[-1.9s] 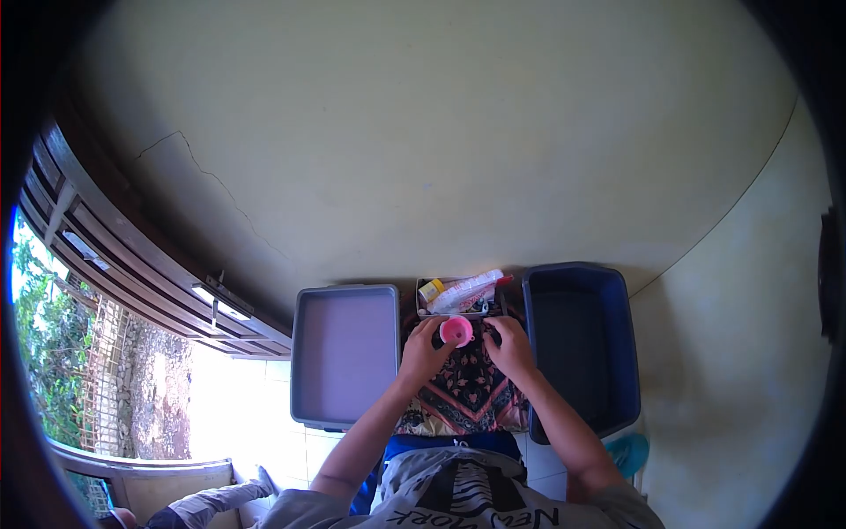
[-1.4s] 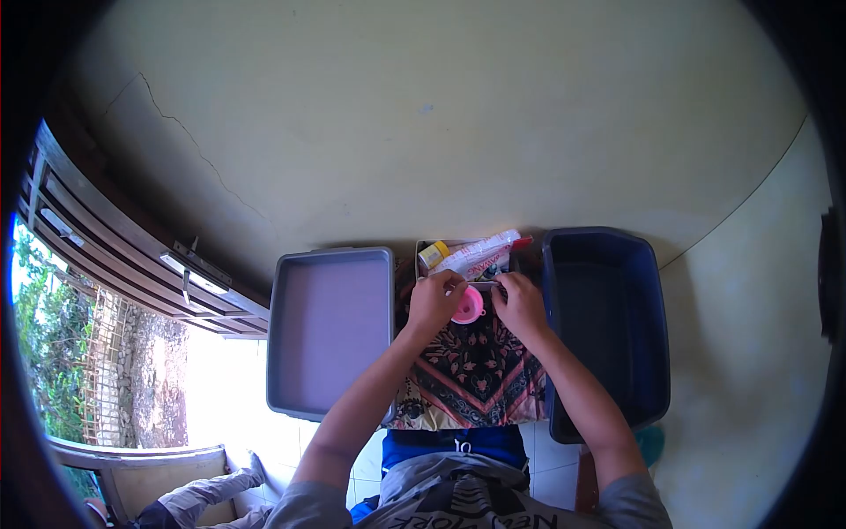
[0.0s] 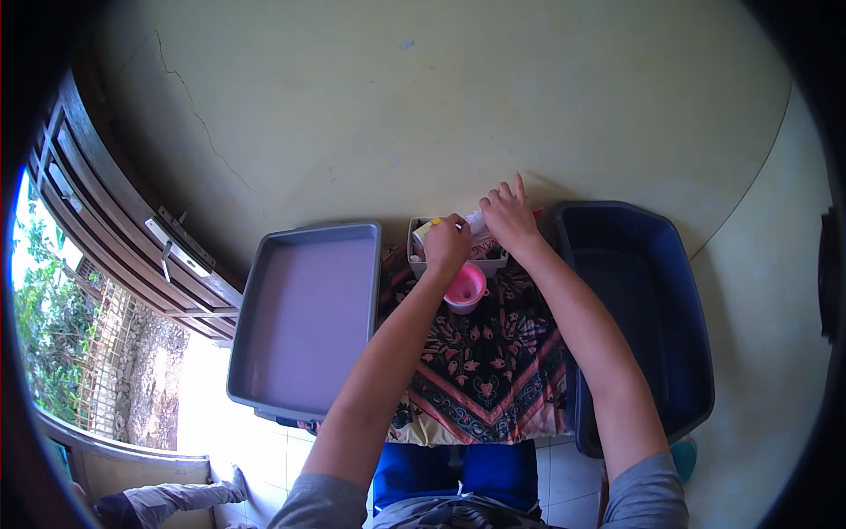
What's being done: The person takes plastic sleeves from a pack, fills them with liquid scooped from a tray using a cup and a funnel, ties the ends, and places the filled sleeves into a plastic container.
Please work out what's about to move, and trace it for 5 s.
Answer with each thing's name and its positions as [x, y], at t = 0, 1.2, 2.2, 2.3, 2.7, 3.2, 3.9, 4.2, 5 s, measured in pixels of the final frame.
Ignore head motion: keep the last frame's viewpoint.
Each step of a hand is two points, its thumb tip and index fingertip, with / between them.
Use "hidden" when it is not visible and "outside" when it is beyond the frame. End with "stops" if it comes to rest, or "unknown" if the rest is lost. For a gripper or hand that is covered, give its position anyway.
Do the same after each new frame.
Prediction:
white pack of plastic sleeves with blue label: [475, 225] [451, 251] [446, 373] [451, 376] [450, 380] [448, 383] [465, 378] [440, 372] [445, 363]
left hand: [466, 224]/[462, 225] [463, 251]/[453, 261] [442, 375]/[438, 353] [448, 382]/[440, 354] [440, 381]/[441, 359] [442, 394]/[428, 364] [435, 387]/[431, 361] [420, 370]/[432, 359] [440, 380]/[432, 361]
right hand: [490, 209]/[491, 206] [498, 273]/[498, 252] [457, 401]/[473, 364] [461, 390]/[477, 354] [461, 399]/[455, 392] [465, 410]/[458, 410] [453, 396]/[473, 349] [459, 402]/[451, 384] [490, 392]/[480, 376]

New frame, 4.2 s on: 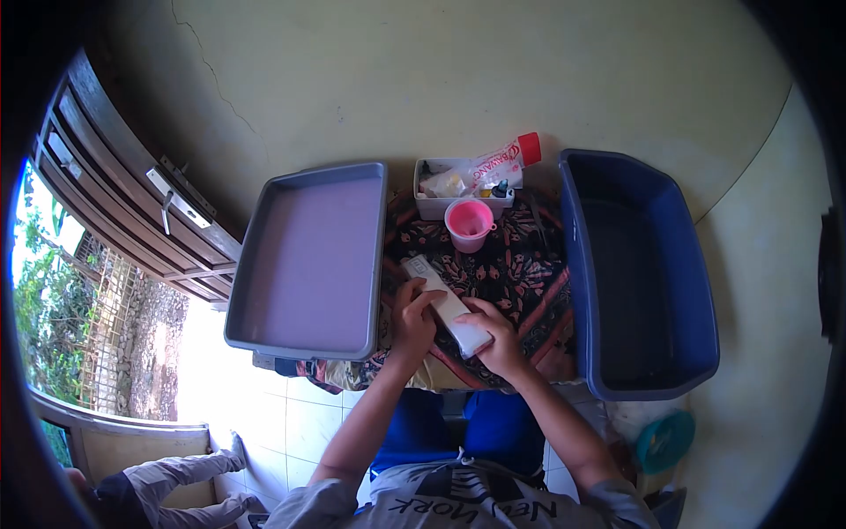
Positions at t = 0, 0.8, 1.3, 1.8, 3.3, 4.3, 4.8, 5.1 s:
white pack of plastic sleeves with blue label: [447, 307] [451, 300] [444, 291] [412, 246] [434, 161] [447, 155] stops
left hand: [425, 306]/[438, 294] [446, 318]/[438, 298] [456, 312]/[435, 289] [429, 279]/[409, 257] [436, 173]/[438, 173] [471, 183]/[466, 169] [468, 164]/[460, 168] [470, 159]/[459, 165]
right hand: [467, 338]/[459, 317] [498, 330]/[488, 312] [455, 331]/[469, 299] [418, 284]/[426, 256] [465, 165]/[448, 134] [526, 179]/[530, 181] [519, 175]/[517, 165] [504, 177]/[508, 171]

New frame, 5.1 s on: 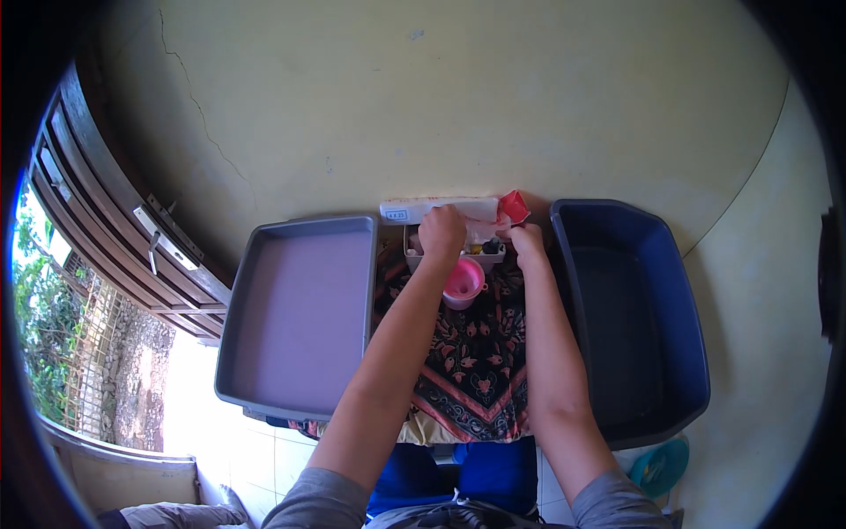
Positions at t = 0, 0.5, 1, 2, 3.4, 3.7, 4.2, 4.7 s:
thin pack of plastic sleeves with red print: [484, 229] [486, 223] [512, 202] [541, 190] [435, 358] [434, 355] [440, 351] [429, 340]
left hand: [461, 215]/[451, 219] [458, 207]/[449, 213] [461, 214]/[450, 217] [514, 217]/[496, 186] [422, 361]/[405, 332] [432, 362]/[414, 332] [426, 343]/[407, 316] [455, 397]/[450, 381]
right hand: [496, 231]/[499, 224] [512, 203]/[526, 195] [542, 175]/[560, 163] [584, 176]/[599, 174] [482, 391]/[475, 380] [456, 406]/[468, 366] [460, 391]/[467, 363] [465, 373]/[462, 354]

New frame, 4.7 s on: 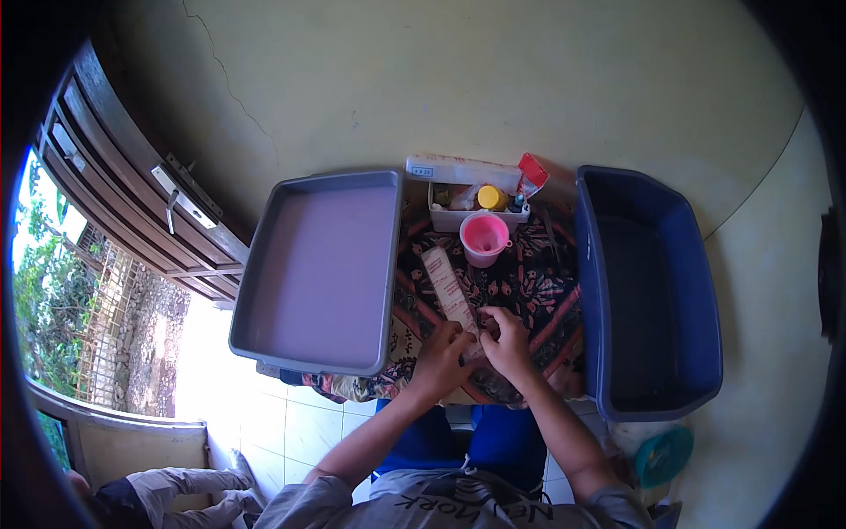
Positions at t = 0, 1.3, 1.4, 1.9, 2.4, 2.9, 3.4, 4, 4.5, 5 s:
thin pack of plastic sleeves with red print: [451, 295] [449, 307] [451, 307] [448, 303] [447, 304] [443, 300] [429, 280] stops
left hand: [475, 355]/[471, 338] [447, 329]/[449, 332] [443, 326]/[447, 331] [445, 336]/[461, 320] [446, 343]/[455, 339] [445, 341]/[452, 328] [437, 338]/[446, 315] [445, 330]/[443, 322] stops
right hand: [486, 331]/[483, 310] [477, 360]/[498, 345] [482, 357]/[505, 336] [480, 363]/[479, 344] [482, 357]/[473, 349] [468, 350]/[465, 344] [456, 327]/[452, 319] [460, 326]/[458, 319] [456, 322]/[458, 310] [455, 331]/[458, 324]

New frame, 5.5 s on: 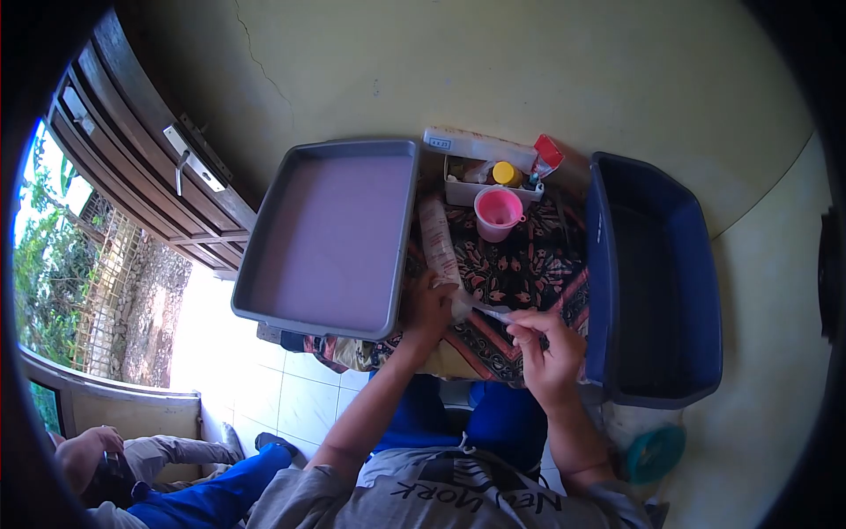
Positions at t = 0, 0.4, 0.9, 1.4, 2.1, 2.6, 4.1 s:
clear plastic sleeve: [489, 313] [498, 322] [479, 309] [467, 315] [468, 304] [471, 311] [453, 334]
pink funnel: [498, 208] [498, 208] [498, 208] [497, 207] [518, 206] [539, 241] [448, 280]
translucent white cup: [494, 233] [494, 233] [494, 233] [494, 233] [494, 233] [494, 233] [497, 215]
left hand: [448, 297]/[453, 288] [459, 313]/[459, 280] [474, 291]/[472, 287] [462, 294]/[463, 292] [475, 281]/[469, 279] [483, 285]/[475, 282] [453, 322]/[450, 306]
right hand: [510, 329]/[518, 322] [536, 292]/[533, 287] [508, 245]/[509, 234] [507, 225]/[503, 221] [554, 221]/[544, 215] [578, 260]/[567, 249] [511, 214]/[511, 227]

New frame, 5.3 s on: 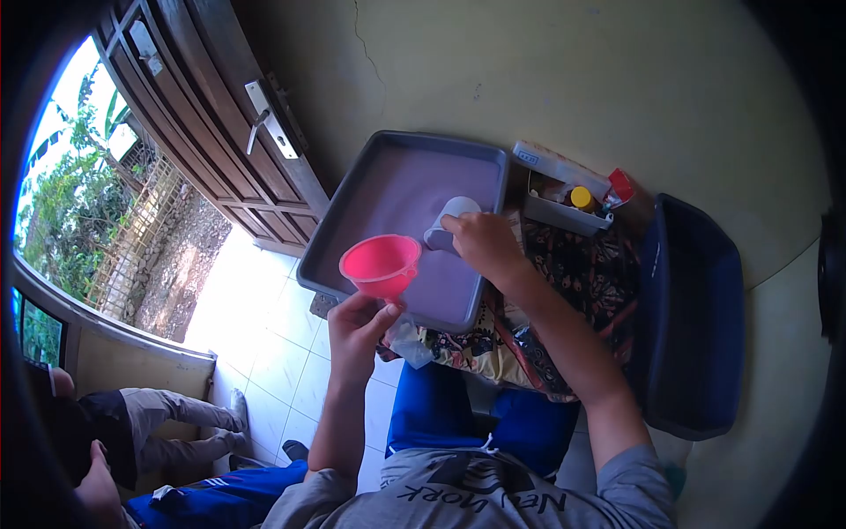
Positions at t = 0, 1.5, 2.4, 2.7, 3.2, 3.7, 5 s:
clear plastic sleeve: [407, 341] [422, 333] [425, 333] [419, 318] [417, 238] [433, 235] [446, 218]
pink funnel: [381, 267] [411, 254] [414, 251] [400, 228] [387, 127] [424, 140] [433, 120]
translucent white cup: [451, 222] [455, 207] [448, 225] [454, 201] [465, 165] [468, 88] [436, 44]
left hand: [397, 303]/[395, 291] [425, 291]/[421, 284] [429, 286]/[425, 282] [418, 269]/[414, 260] [408, 177]/[406, 163] [439, 186]/[434, 177] [447, 163]/[442, 156]
right hand: [459, 235]/[456, 230] [457, 219]/[458, 213] [466, 216]/[472, 209] [474, 193]/[484, 190] [488, 155]/[495, 154] [496, 83]/[499, 87] [467, 44]/[479, 45]

